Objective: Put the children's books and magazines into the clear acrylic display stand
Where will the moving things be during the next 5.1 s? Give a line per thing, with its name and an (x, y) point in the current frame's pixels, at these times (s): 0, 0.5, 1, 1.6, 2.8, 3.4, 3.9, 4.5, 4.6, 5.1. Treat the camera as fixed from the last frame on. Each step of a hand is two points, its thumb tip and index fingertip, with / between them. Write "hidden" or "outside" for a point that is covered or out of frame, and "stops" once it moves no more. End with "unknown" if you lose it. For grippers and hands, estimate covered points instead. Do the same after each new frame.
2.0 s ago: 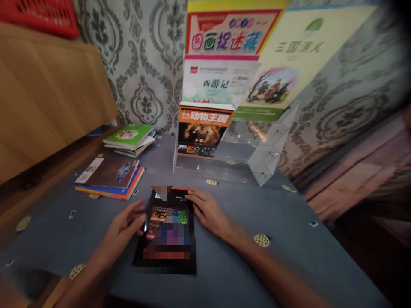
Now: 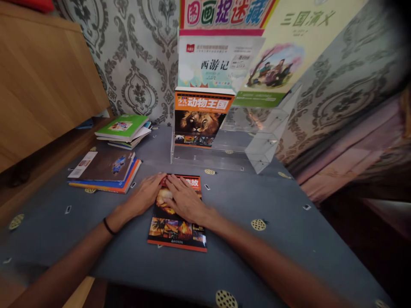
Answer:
orange and black Great Wall book: (179, 210) (178, 209) (179, 212) (187, 174) (205, 111) (206, 112) (207, 110) (207, 111) (207, 111) (203, 116)
left hand: (160, 186)/(168, 176) (159, 186)/(164, 176) (168, 184)/(168, 181) (170, 145)/(174, 142) (184, 96)/(191, 80) (186, 98)/(189, 102) (186, 96)/(190, 100) (187, 97)/(190, 102) (186, 98)/(188, 104) (182, 105)/(178, 115)
right hand: (162, 198)/(162, 181) (190, 198)/(191, 182) (193, 203)/(190, 186) (212, 162)/(203, 162) (227, 109)/(219, 99) (227, 108)/(220, 98) (225, 107)/(220, 102) (224, 110)/(221, 103) (224, 110)/(219, 103) (220, 115)/(215, 109)

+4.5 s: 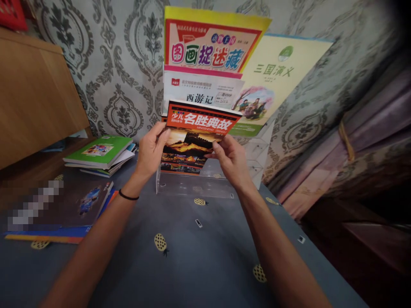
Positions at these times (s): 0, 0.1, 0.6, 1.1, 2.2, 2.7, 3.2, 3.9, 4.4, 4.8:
orange and black Great Wall book: (194, 142) (194, 142) (190, 146) (186, 147) stops
left hand: (172, 128)/(176, 132) (172, 129)/(174, 134) (167, 134)/(163, 144) (162, 139)/(161, 148) (164, 128)/(167, 113) (163, 134)/(160, 111) (162, 135)/(164, 114) (162, 135)/(164, 121) stops
right hand: (211, 142)/(207, 134) (211, 142)/(206, 133) (208, 146)/(201, 138) (207, 151)/(204, 152) (206, 152)/(204, 156) (206, 152)/(203, 154) (207, 145)/(209, 142) (202, 143)/(200, 141) (204, 140)/(204, 136) (204, 140)/(203, 136)

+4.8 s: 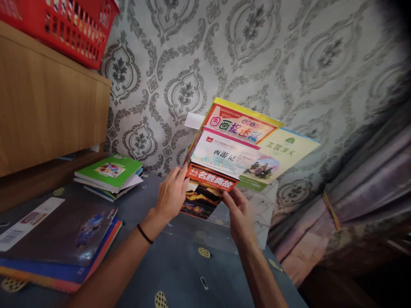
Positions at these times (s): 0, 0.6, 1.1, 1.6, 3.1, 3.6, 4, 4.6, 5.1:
left hand: (186, 177)/(189, 165) (187, 173)/(193, 157) (188, 170)/(191, 158) (192, 170)/(194, 158) (178, 191)/(183, 177) (179, 192)/(184, 177) (177, 195)/(183, 180) stops
right hand: (223, 190)/(219, 184) (228, 184)/(230, 169) (230, 184)/(229, 169) (239, 193)/(236, 177) (222, 202)/(220, 188) (223, 203)/(219, 189) (220, 203)/(218, 189) (215, 205)/(214, 194) (215, 203)/(214, 192)

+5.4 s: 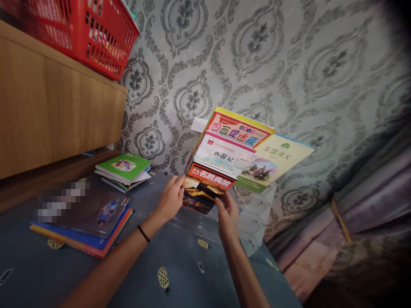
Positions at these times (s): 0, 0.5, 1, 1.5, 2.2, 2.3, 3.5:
dark blue cartoon novel with gold title: (83, 208) (83, 208) (83, 208) (83, 208) (83, 208) (83, 208) (73, 213)
left hand: (181, 187)/(188, 175) (180, 187)/(187, 174) (172, 181)/(181, 171) (169, 180)/(178, 179) (152, 207)/(160, 202) (134, 216)/(137, 207) (102, 233)/(96, 224)
right hand: (215, 196)/(216, 186) (215, 197)/(216, 188) (215, 200)/(220, 189) (191, 225)/(188, 219) (158, 286)/(147, 278) (154, 294)/(143, 286) (150, 304)/(143, 294)

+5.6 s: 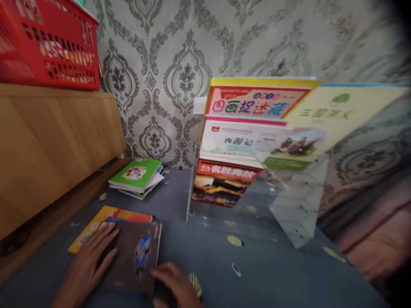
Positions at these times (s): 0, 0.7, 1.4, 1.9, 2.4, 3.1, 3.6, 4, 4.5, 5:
dark blue cartoon novel with gold title: (127, 254) (110, 263) (57, 242) (115, 276) outside outside outside outside outside outside
thin blue booklet: (125, 299) (125, 273) (99, 258) stops
left hand: (113, 249)/(121, 227) (121, 268)/(130, 250) (12, 218)/(10, 243) (99, 229)/(104, 237) (161, 252)/(161, 246) (155, 261)/(163, 235) (159, 259)/(162, 237) (165, 254)/(171, 235) (187, 268)/(197, 260) outside

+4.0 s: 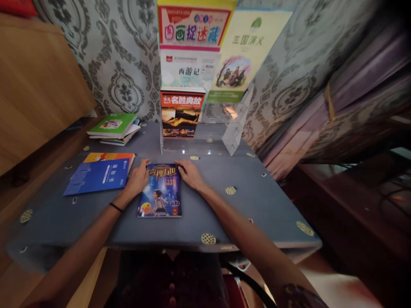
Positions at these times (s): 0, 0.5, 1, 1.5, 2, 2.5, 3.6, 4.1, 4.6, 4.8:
thin blue booklet: (99, 175) (99, 175) (99, 175) (99, 175) (101, 174) (105, 167) stops
yellow and orange book: (108, 157) (108, 157) (108, 157) (108, 157) (108, 157) (126, 167) (119, 155) (90, 182) stops
left hand: (148, 171)/(151, 161) (163, 173)/(170, 169) (174, 203)/(183, 195) (174, 219)/(185, 210) (115, 190)/(119, 176) (99, 179)/(108, 169) (116, 182)/(113, 171) unknown

